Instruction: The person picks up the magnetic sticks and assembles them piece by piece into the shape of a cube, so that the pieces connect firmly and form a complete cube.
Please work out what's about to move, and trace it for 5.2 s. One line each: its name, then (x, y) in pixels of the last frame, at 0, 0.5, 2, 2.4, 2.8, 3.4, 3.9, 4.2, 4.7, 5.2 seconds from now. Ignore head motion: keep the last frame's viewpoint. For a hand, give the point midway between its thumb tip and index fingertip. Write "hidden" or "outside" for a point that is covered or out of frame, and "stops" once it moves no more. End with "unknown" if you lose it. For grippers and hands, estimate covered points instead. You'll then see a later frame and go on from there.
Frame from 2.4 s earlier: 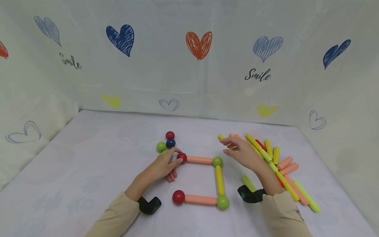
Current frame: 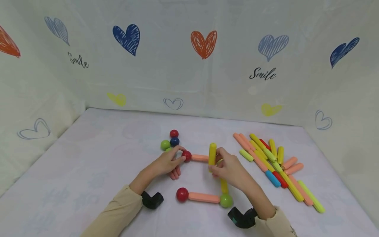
long yellow magnetic stick: (213, 156) (190, 172) (188, 173) (186, 171) stops
short lime magnetic stick: (246, 155) (246, 155) (246, 155) (246, 155) (246, 155) (246, 155) (246, 155) (245, 156) (235, 151) (206, 160)
left hand: (184, 158) (185, 158) (186, 157) (181, 159) (181, 172) stops
right hand: (209, 163) (184, 179) (184, 175) (181, 173) (183, 172) (236, 151) (248, 158) (247, 162) (236, 157) (206, 166)

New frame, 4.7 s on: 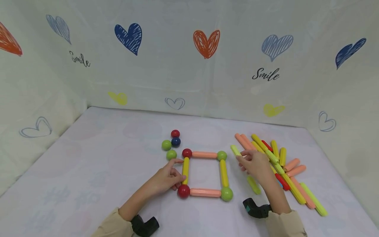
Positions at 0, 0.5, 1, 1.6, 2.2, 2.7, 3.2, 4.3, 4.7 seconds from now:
short lime magnetic stick: (236, 152) (207, 161) (196, 161) stops
long pink magnetic stick: (263, 163) (263, 163) (263, 163) (263, 163) (263, 163) (263, 163) (257, 159) (257, 159) (259, 157)
right hand: (237, 158) (207, 167) (197, 168) (197, 166) (214, 155) (252, 152) (256, 159) (251, 155) (253, 153)

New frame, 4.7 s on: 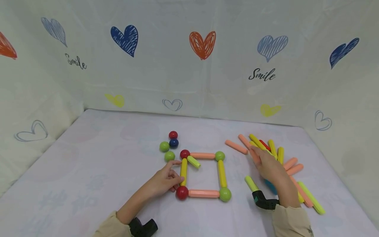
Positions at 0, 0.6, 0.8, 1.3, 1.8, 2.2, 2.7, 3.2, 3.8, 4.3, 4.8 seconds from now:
long yellow magnetic stick: (184, 171) (183, 172) (183, 172) (183, 172) (182, 172) (182, 172) (185, 167) (186, 163) stops
long pink magnetic stick: (255, 157) (218, 169) (209, 174) (206, 175) (205, 177) (206, 178) (207, 172) stops
left hand: (181, 173) (181, 173) (181, 173) (181, 173) (181, 173) (181, 172) (185, 174) (187, 179) stops
right hand: (251, 153) (218, 170) (210, 177) (206, 177) (205, 178) (204, 179) (206, 173) (225, 154) (239, 152) (239, 159) (239, 160)

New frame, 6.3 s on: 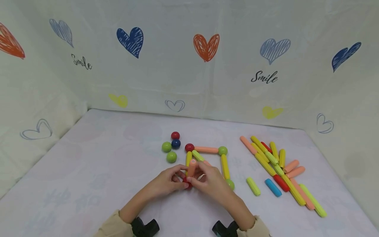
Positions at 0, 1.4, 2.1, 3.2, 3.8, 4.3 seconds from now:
green magnetic ball: (171, 157) (172, 157) (171, 157) (184, 155) (188, 160) (189, 160)
left hand: (189, 180) (171, 160) (170, 159) (182, 156) (187, 162) (188, 163)

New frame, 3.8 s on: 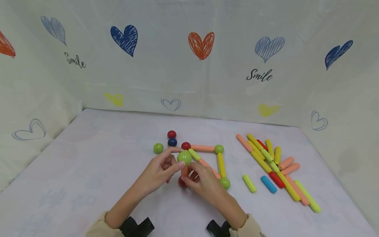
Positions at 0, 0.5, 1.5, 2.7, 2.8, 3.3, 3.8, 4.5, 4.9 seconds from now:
long yellow magnetic stick: (261, 162) (261, 162) (259, 159) (258, 162) (257, 165) (241, 161) (217, 161) (211, 162) (212, 162)
right hand: (181, 178) (185, 177) (263, 165) (263, 164) (261, 164) (243, 160) (222, 163) (217, 163) (217, 162)

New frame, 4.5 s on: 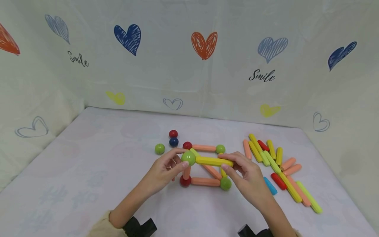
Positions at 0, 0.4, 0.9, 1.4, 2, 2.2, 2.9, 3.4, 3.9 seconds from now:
green magnetic ball: (160, 149) (160, 149) (160, 149) (160, 149) (167, 179) (182, 196) (206, 194) stops
left hand: (187, 160) (187, 154) (163, 145) (159, 149) (168, 181) (183, 198) (209, 198) (209, 198) (213, 188)

